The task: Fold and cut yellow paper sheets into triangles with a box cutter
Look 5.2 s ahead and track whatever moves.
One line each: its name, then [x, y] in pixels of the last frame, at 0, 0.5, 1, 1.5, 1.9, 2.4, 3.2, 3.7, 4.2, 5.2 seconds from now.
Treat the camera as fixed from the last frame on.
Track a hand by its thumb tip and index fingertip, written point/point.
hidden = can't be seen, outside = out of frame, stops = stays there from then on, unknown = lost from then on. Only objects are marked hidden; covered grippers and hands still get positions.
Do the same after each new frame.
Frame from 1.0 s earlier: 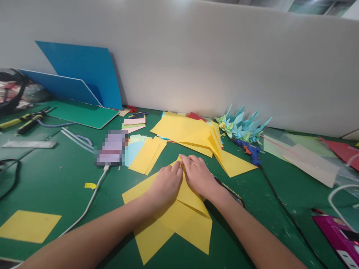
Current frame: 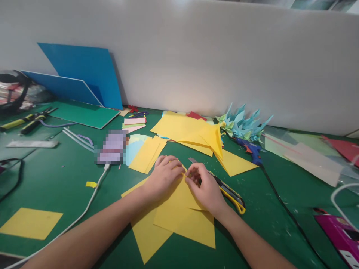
folded yellow paper sheet: [185, 205] [185, 201] [186, 195] [185, 207] [170, 182] [178, 170] [172, 148] [187, 166] [172, 188] [179, 182]
left hand: [181, 173]/[184, 174] [178, 164]/[179, 155] [188, 170]/[186, 173] [187, 169]/[183, 175] [161, 147]/[162, 149] [167, 149]/[169, 152] [162, 146]/[159, 142] [179, 158]/[178, 154] [172, 165]/[170, 158] [176, 174]/[178, 179]
right hand: [187, 176]/[188, 173] [188, 172]/[190, 179] [190, 171]/[191, 177] [185, 178]/[189, 185] [193, 175]/[198, 183] [204, 168]/[208, 177] [211, 162]/[209, 168] [194, 179]/[190, 165] [186, 194]/[171, 196] [189, 189]/[191, 195]

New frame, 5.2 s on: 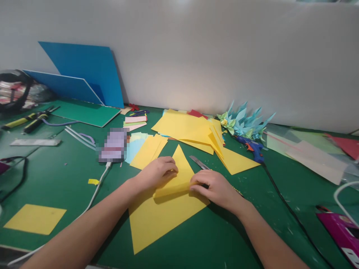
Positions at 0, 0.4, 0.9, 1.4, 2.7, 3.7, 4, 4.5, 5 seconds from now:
folded yellow paper sheet: [179, 179] [178, 191] [177, 178] [178, 175] [181, 172] [182, 172] [183, 173] [182, 171] [182, 170]
left hand: [177, 172]/[178, 177] [174, 175]/[176, 182] [173, 165]/[175, 173] [171, 177]/[180, 169] [174, 180]/[180, 181] [176, 181]/[180, 181] [176, 181]/[180, 182] [178, 180]/[181, 181] [176, 179]/[178, 183]
right hand: [189, 186]/[191, 192] [206, 190]/[190, 195] [186, 177]/[191, 181] [186, 174]/[191, 176] [195, 175]/[194, 179] [196, 179]/[192, 185] [197, 181]/[191, 186] [193, 187]/[183, 189] [176, 196]/[169, 194]

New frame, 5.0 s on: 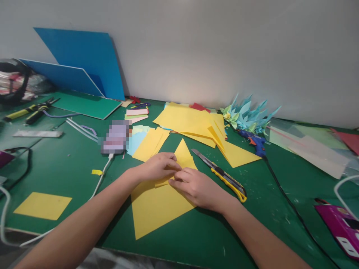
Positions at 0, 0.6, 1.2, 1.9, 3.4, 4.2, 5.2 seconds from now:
left hand: [177, 170]/[179, 175] [177, 168]/[179, 174] [179, 170]/[181, 174] [180, 170]/[182, 174] [180, 170]/[182, 174] [177, 176]/[183, 174] [176, 181]/[183, 173]
right hand: [177, 187]/[171, 185] [168, 193]/[162, 187] [166, 193]/[161, 187] [180, 186]/[175, 187] [161, 193]/[154, 191] [195, 181]/[187, 180] [198, 175]/[201, 185]

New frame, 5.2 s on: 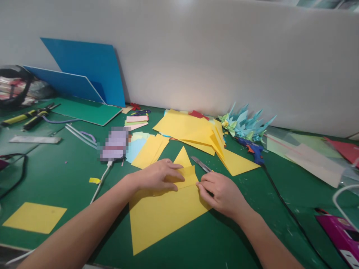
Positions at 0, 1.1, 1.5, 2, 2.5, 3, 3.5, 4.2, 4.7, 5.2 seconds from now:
yellow and black box cutter: [204, 167] [204, 167] [204, 167] [218, 173] [220, 182] [220, 182] [219, 183] [217, 185] [212, 186] [201, 188]
left hand: [176, 190]/[183, 181] [169, 192]/[184, 181] [163, 192]/[181, 180] [164, 198]/[185, 179] [172, 200]/[184, 179] [175, 196]/[185, 179] [175, 178]/[185, 178] [160, 172]/[184, 176] [164, 172]/[184, 176] [167, 174]/[185, 176]
right hand: [199, 183]/[201, 194] [188, 191]/[184, 193] [206, 179]/[206, 189] [213, 174]/[206, 165] [207, 179]/[199, 175] [207, 180]/[198, 176] [206, 181]/[198, 177] [206, 183]/[198, 180] [201, 183]/[193, 181] [192, 188]/[185, 185]

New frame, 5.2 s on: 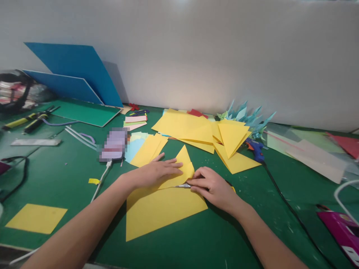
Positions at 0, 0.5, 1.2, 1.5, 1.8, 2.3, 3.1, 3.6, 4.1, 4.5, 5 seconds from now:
folded yellow paper sheet: [181, 170] [180, 169] [181, 168] [180, 168] [180, 172] [181, 176] [176, 178] [186, 169] [188, 160] [208, 148] [205, 151]
yellow and black box cutter: [199, 187] [188, 189] [179, 191] [173, 195] [195, 188] [206, 166] [236, 188] stops
yellow paper strip: hidden hidden hidden hidden hidden hidden [174, 163] [174, 161] [165, 149] [157, 149] [157, 145]
left hand: [166, 173]/[183, 175] [168, 176]/[183, 176] [170, 175]/[183, 175] [171, 176]/[183, 176] [171, 174]/[183, 173] [180, 194]/[182, 162] [172, 167]/[170, 150] [176, 165]/[173, 157] [165, 151]/[160, 142] [146, 146]/[150, 143] [165, 163]/[166, 154]
right hand: [191, 187]/[184, 184] [183, 189]/[177, 187] [175, 191]/[169, 188] [174, 197]/[168, 193] [195, 186]/[185, 182] [205, 166]/[200, 161] [200, 169]/[193, 157] [202, 175]/[192, 159] [201, 166]/[198, 161] [214, 157]/[218, 146] [201, 172]/[197, 168]

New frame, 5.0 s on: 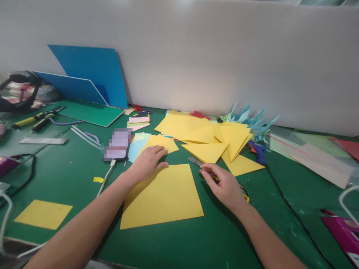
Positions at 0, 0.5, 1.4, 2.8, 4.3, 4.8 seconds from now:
yellow rectangular paper sheet: [162, 195] [162, 198] [192, 191] [190, 204] [183, 201] [182, 201]
left hand: [168, 164]/[168, 154] [178, 181]/[182, 162] [178, 167]/[171, 165] [186, 173]/[185, 168] [168, 183]/[160, 178] [168, 186]/[160, 180]
right hand: [203, 173]/[200, 169] [188, 191]/[184, 168] [210, 167]/[215, 156] [179, 184]/[180, 184] [171, 181]/[175, 180] [172, 181]/[176, 179]

